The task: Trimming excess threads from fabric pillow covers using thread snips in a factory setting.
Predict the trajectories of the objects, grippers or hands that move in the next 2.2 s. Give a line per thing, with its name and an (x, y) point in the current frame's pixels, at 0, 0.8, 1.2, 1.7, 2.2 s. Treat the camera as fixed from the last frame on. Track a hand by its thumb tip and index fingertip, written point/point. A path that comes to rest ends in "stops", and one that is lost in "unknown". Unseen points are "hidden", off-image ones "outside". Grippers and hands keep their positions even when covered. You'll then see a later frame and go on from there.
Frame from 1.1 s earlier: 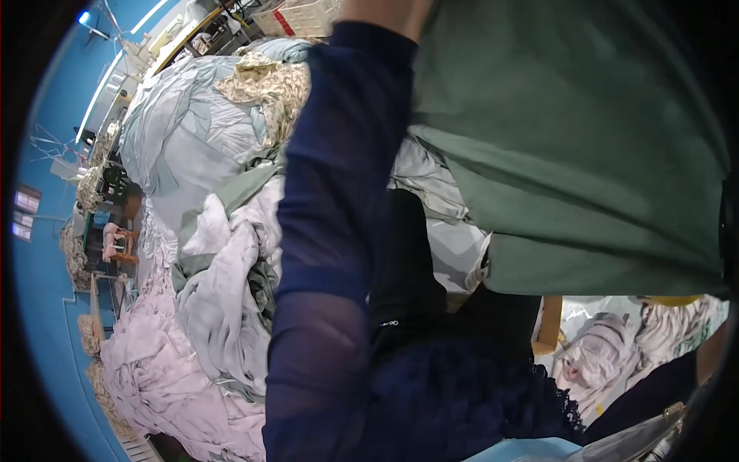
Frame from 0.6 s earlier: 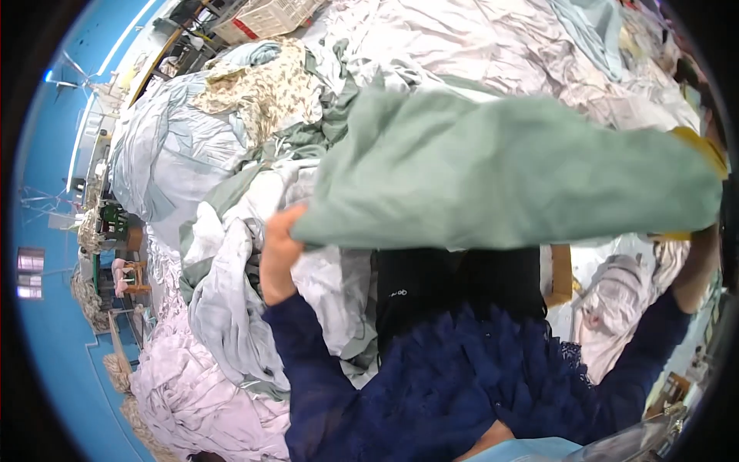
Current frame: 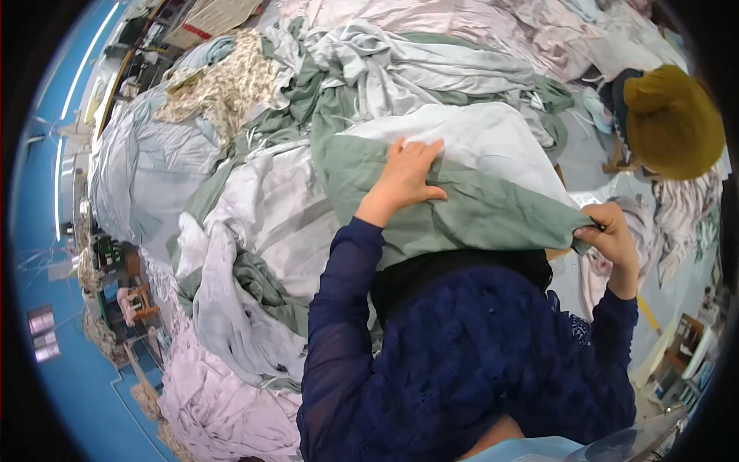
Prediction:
green and white pillow cover: (450, 179) (413, 178) (441, 168) (444, 165) (455, 169)
small dark thread snips: (597, 226) (533, 186) (541, 190) (545, 200) (556, 214)
left hand: (437, 179)/(436, 146) (242, 259)/(235, 254) (381, 222)/(374, 206) (407, 232)/(400, 208) (478, 231)/(491, 215)
right hand: (579, 235)/(580, 230) (541, 196)/(534, 172) (539, 197)/(537, 173) (535, 194)/(536, 177) (556, 220)/(557, 201)

